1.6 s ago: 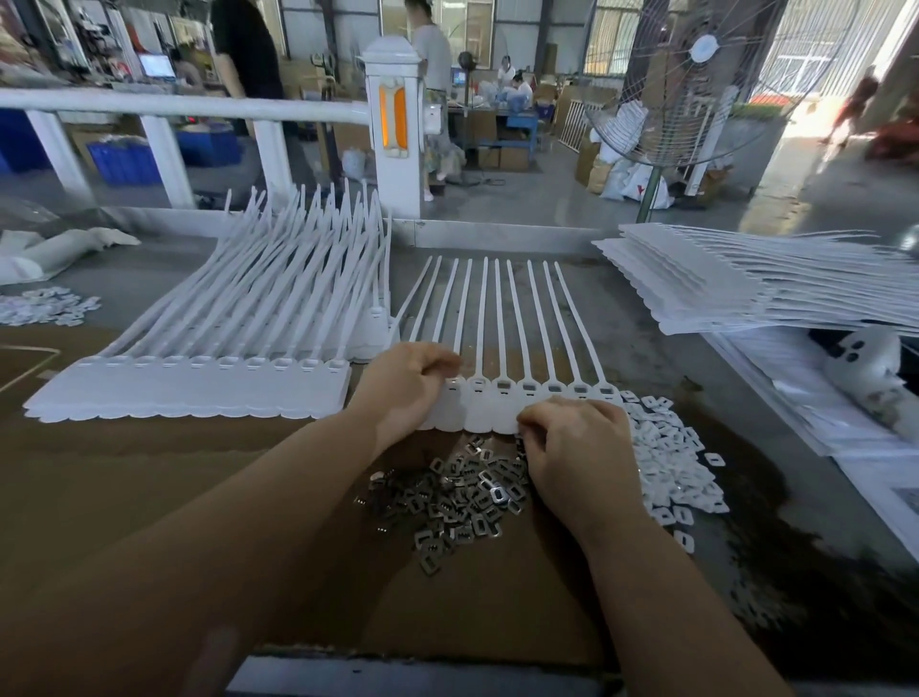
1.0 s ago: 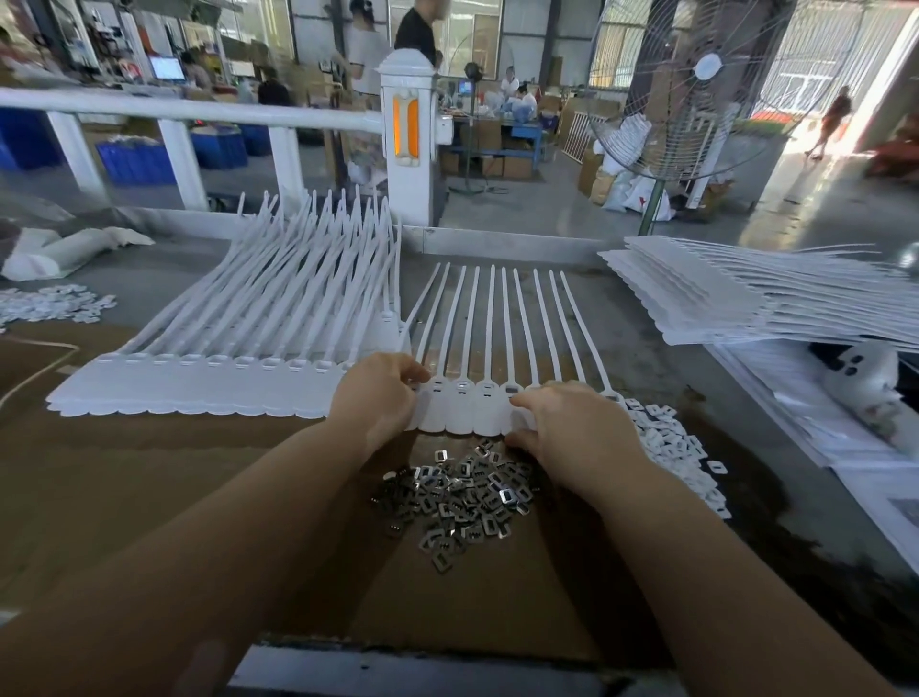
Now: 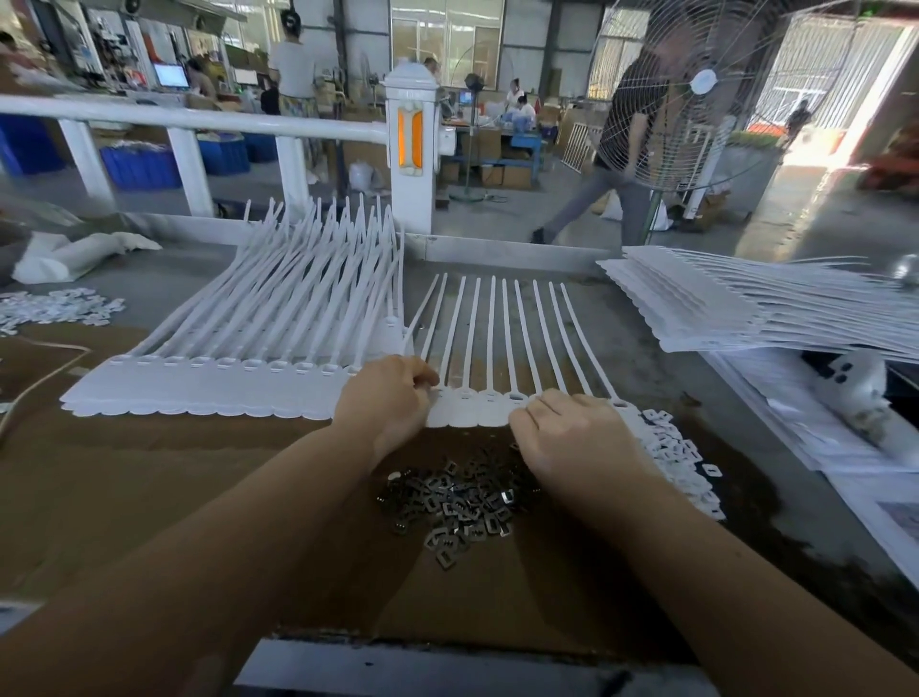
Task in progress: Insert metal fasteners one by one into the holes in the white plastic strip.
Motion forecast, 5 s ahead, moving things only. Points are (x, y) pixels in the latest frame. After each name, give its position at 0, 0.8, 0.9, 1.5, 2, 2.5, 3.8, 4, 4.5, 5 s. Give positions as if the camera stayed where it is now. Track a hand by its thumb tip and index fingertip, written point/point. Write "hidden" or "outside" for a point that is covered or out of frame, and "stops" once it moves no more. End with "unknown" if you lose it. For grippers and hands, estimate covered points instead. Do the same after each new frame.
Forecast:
white plastic seal strip: (501, 374) (507, 393) stops
pile of metal fasteners: (458, 503) (458, 503) (449, 507) (418, 487) (439, 477) (478, 491) stops
small white plastic fastener: hidden hidden hidden hidden hidden hidden (550, 408) (544, 404) (520, 408) (519, 408)
left hand: (424, 376)/(437, 375) (456, 401)/(466, 383) (455, 399)/(467, 384) (455, 390)/(472, 386) (451, 393)/(467, 386) (449, 393)/(466, 383) (457, 394)/(463, 385) stops
right hand: (545, 438)/(536, 439) (518, 462)/(513, 462) (477, 481)/(482, 466) (394, 512)/(425, 451) (427, 461)/(441, 429) (590, 443)/(577, 436) (557, 400)/(551, 395) (546, 397)/(542, 394) (522, 399)/(517, 400) (530, 398)/(516, 397)

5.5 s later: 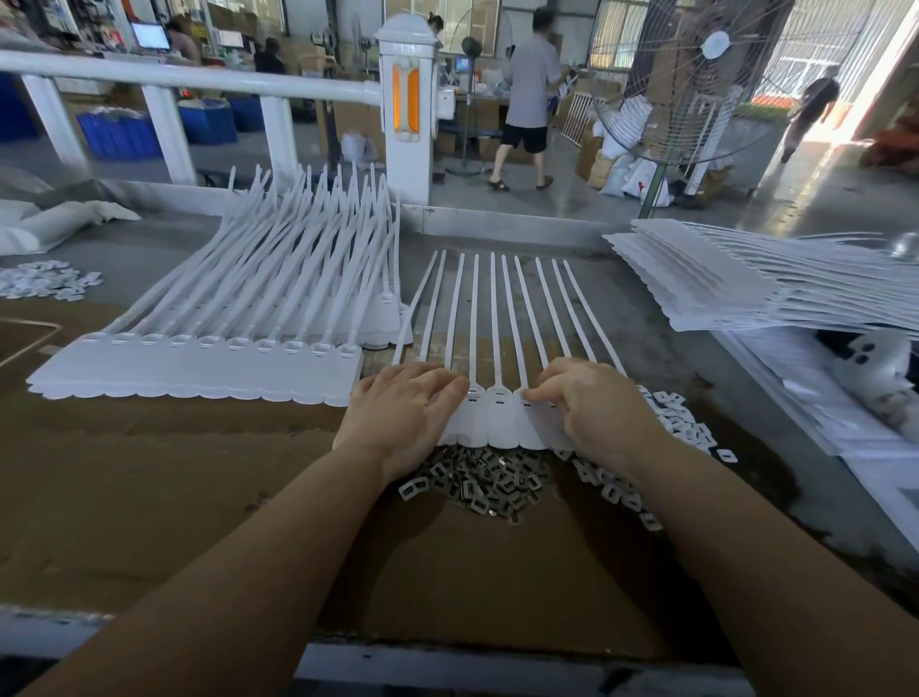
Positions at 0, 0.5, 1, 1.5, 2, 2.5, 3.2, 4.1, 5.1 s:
small white plastic fastener: hidden hidden hidden (588, 463) (607, 411) (597, 394) (552, 390) stops
right hand: (564, 399)/(514, 385) (581, 432)/(565, 428) (579, 469)/(568, 458) (582, 455)/(568, 449) (604, 407)/(594, 406) (598, 386)/(587, 387) (556, 379)/(547, 382) (552, 378)/(546, 384) (577, 390)/(544, 384)

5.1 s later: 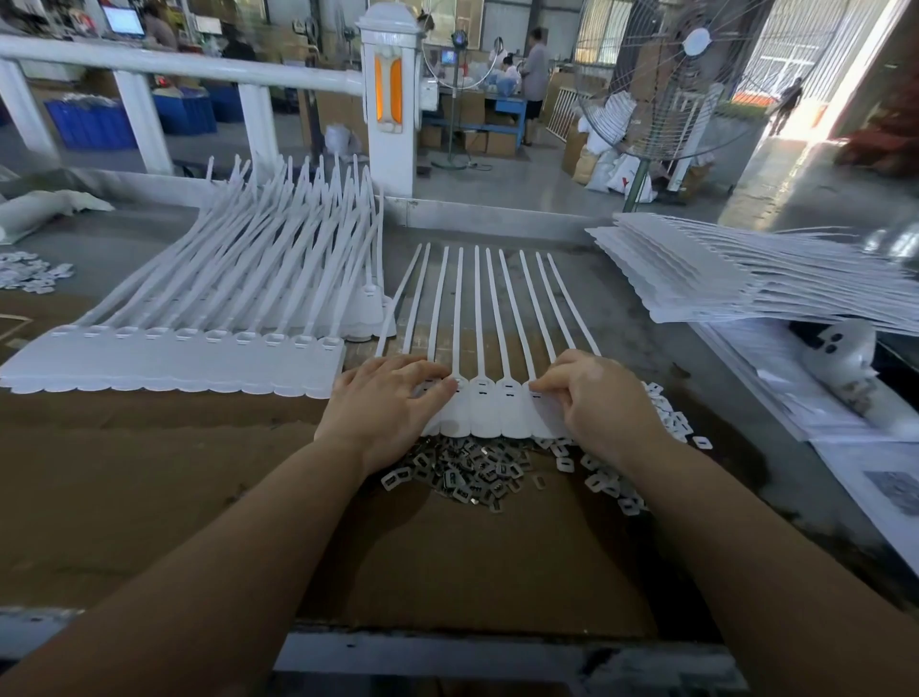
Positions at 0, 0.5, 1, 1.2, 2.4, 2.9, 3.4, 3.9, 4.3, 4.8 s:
small white plastic fastener: hidden hidden (561, 463) (560, 460) (589, 402) (561, 380) stops
right hand: (558, 381)/(526, 375) (555, 416)/(538, 407) (550, 466)/(548, 450) (549, 458)/(545, 450) (587, 404)/(573, 372) (560, 374)/(556, 371) (566, 372)/(559, 380) (565, 375)/(557, 381) (565, 380)/(554, 383) (560, 384)/(555, 382)

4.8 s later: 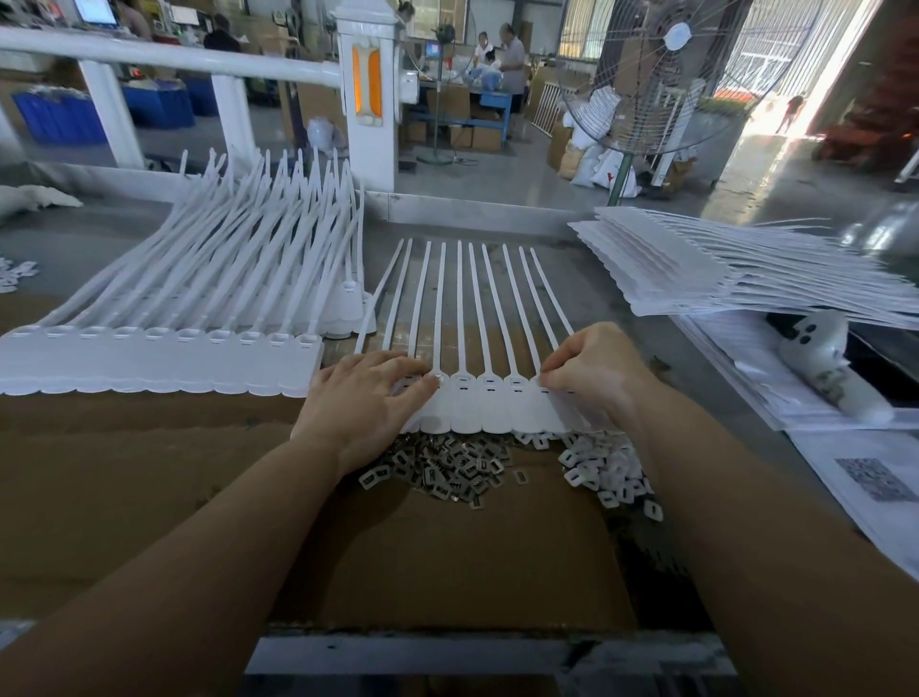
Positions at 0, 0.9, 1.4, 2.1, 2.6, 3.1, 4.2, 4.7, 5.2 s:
small white plastic fastener: hidden (572, 475) (562, 456) (572, 375) stops
right hand: (542, 379)/(536, 376) (564, 475)/(552, 459) (559, 448)/(549, 447) (577, 365)/(569, 369) (569, 370)/(562, 372) (587, 372)/(564, 373) (600, 373)/(570, 371) (583, 442)/(574, 435) (586, 423)/(572, 429)

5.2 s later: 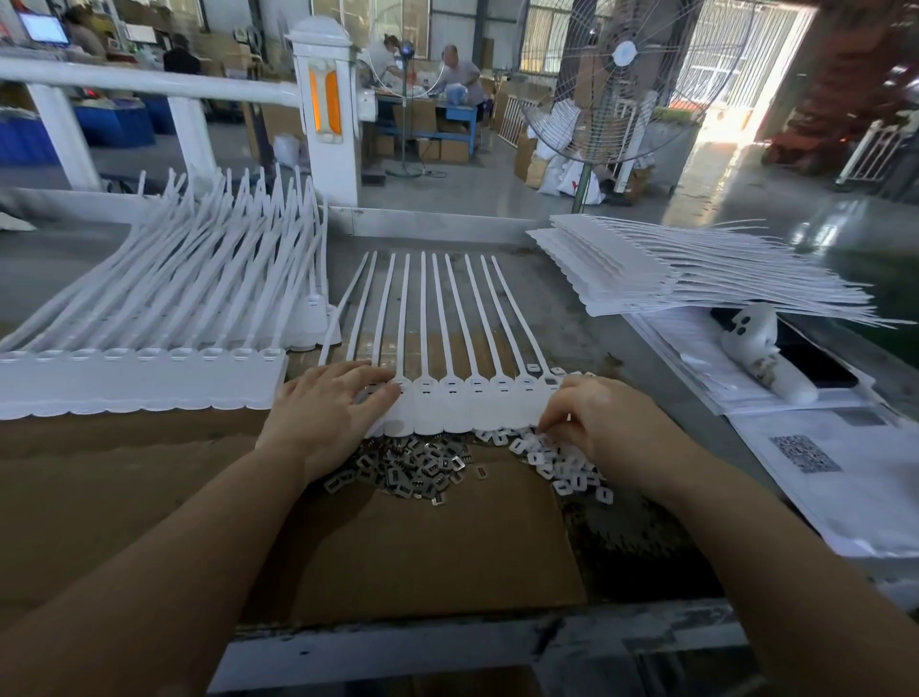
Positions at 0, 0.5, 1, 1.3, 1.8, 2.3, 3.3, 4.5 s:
small white plastic fastener: (543, 433) (555, 374) (549, 377) (548, 378) (547, 380) (548, 380) (549, 380) hidden
left hand: (396, 384)/(393, 361) (396, 383)/(393, 360) (396, 384)/(393, 362) (396, 383)/(393, 361) (394, 385)/(393, 361) (396, 384)/(393, 361) (397, 384)/(394, 361) (358, 350)/(368, 352)
right hand: (541, 420)/(529, 426) (568, 359)/(556, 366) (554, 362)/(544, 368) (555, 364)/(545, 368) (560, 367)/(542, 369) (572, 376)/(542, 371) (576, 373)/(543, 378) (516, 391)/(486, 386)

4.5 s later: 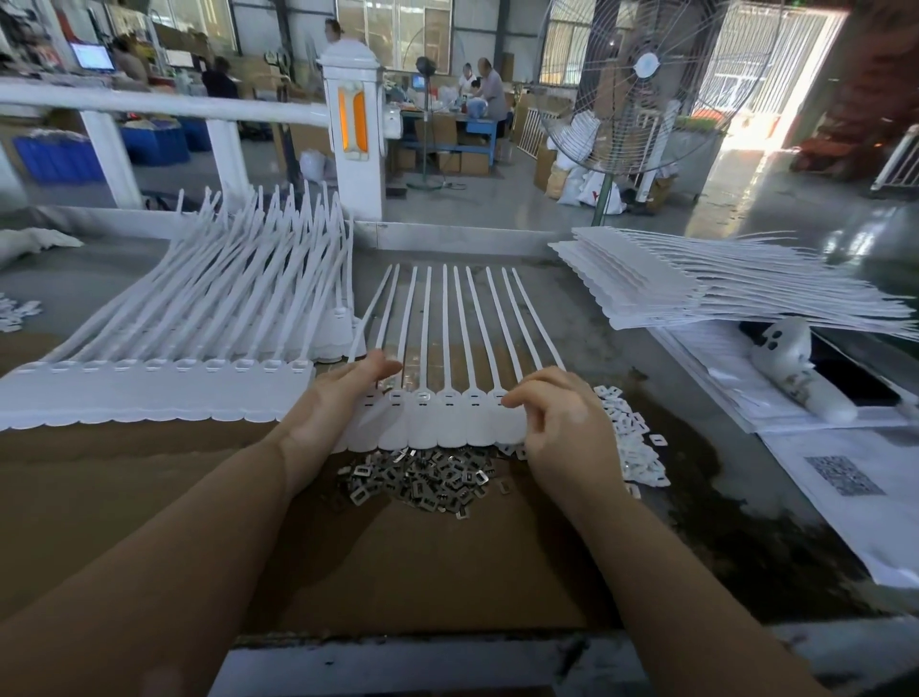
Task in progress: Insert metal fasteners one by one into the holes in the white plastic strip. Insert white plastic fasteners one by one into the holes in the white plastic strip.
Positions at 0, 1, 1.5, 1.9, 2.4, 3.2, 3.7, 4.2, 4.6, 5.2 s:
white plastic seal strip: (191, 336) (191, 336) (191, 336) (190, 335) (189, 333) (209, 306) (267, 264) (430, 318) (456, 351) (463, 360)
left hand: (384, 363)/(392, 364) (379, 362)/(388, 360) (309, 397)/(267, 349) (292, 415)/(263, 352) (277, 406)/(258, 352) (210, 344)/(268, 274) (275, 314)/(348, 228) (435, 365)/(508, 285) (495, 397)/(535, 324) (465, 407)/(462, 350)
right hand: (540, 405)/(510, 399) (545, 419)/(518, 415) (546, 429)/(515, 421) (542, 429)/(516, 424) (540, 427)/(516, 423) (539, 427)/(515, 425) (539, 423)/(515, 419) (555, 388)/(553, 351) (584, 393)/(587, 351) (600, 404)/(591, 364)

